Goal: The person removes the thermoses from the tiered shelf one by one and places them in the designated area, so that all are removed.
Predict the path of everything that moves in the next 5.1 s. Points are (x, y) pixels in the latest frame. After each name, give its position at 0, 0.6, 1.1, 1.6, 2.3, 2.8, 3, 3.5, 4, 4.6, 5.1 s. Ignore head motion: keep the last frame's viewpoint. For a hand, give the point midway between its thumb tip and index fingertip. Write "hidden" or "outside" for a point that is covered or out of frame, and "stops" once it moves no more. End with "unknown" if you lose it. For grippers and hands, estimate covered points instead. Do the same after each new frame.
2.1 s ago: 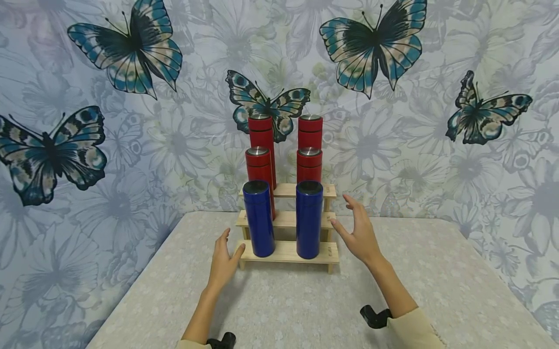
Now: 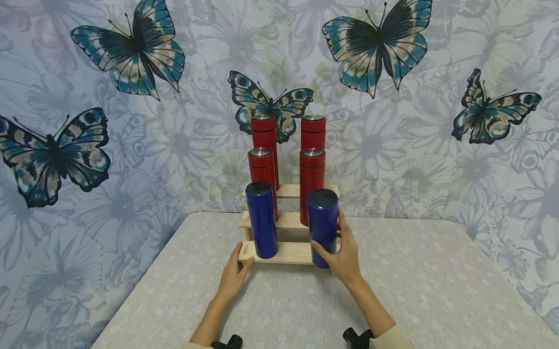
blue thermos: (323, 229) (363, 210) (373, 199) (367, 210) (361, 211) stops
right hand: (320, 227) (360, 210) (369, 196) (363, 204) (357, 208) (357, 209) (357, 209) (356, 209) (357, 209) (340, 201) (268, 219)

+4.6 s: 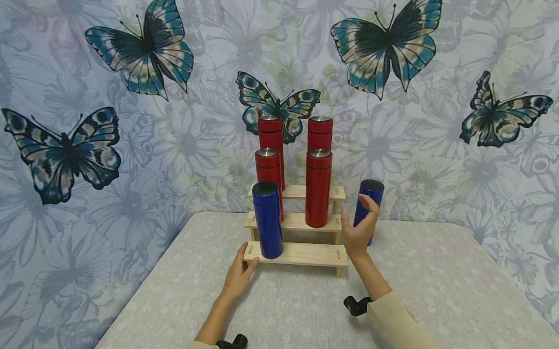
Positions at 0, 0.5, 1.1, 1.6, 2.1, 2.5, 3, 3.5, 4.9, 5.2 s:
blue thermos: (268, 220) (268, 220) (268, 219) (269, 224) (286, 223) (334, 208) (398, 187) (410, 201) (404, 215) (404, 216)
right hand: (347, 202) (274, 219) (263, 219) (264, 223) (282, 224) (330, 211) (390, 191) (403, 200) (400, 214) (400, 215)

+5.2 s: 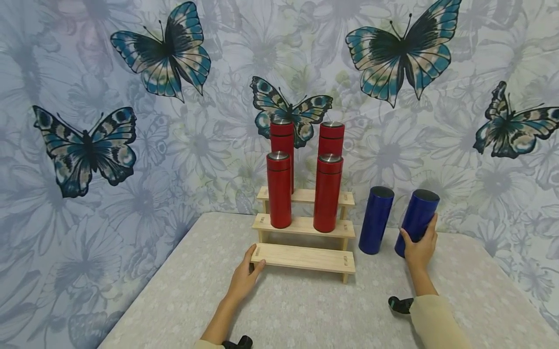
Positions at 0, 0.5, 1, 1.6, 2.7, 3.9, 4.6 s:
red thermos with steel lid: (327, 194) (327, 194) (327, 194) (327, 194) (328, 192) (380, 202) (475, 218)
right hand: (411, 222) (423, 232) (405, 223) (347, 192) (324, 191) (375, 206) (467, 219)

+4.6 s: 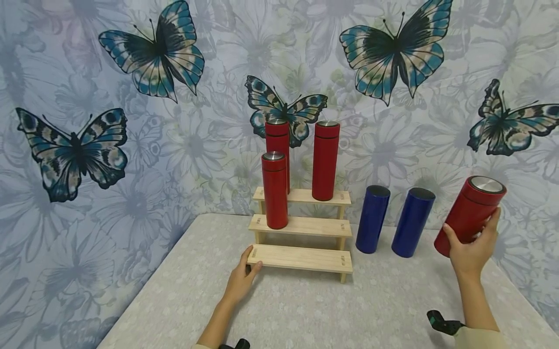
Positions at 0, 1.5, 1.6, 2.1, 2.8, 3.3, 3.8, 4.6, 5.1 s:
red thermos with steel lid: (469, 215) (459, 229) stops
red thermos with steel lid: (275, 191) (275, 191) (275, 191) (275, 191) (275, 191) (275, 191) (276, 190) (276, 192) (290, 201)
right hand: (461, 216) (454, 228) (452, 230) (451, 239) (373, 212) (293, 195) (271, 183) (270, 185) (286, 195)

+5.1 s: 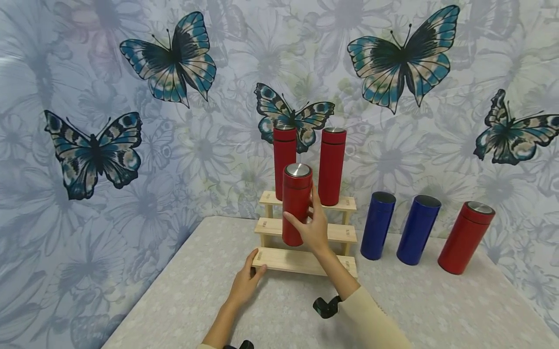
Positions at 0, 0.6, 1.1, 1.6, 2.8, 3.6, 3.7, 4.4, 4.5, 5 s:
red thermos with steel lid: (296, 205) (354, 213) (429, 227) (484, 253) (493, 262) stops
right hand: (293, 198) (352, 210) (426, 224) (481, 247) (491, 257) (493, 258) (498, 260) (422, 227) (403, 217) (349, 173)

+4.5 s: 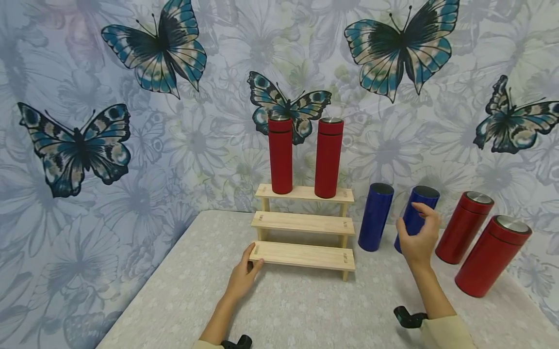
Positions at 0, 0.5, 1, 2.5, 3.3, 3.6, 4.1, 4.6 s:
red thermos with steel lid: (328, 158) (328, 158) (327, 158) (370, 202) (433, 244) (434, 250) stops
right hand: (401, 210) (346, 166) (324, 154) (366, 203) (430, 242) (431, 248) stops

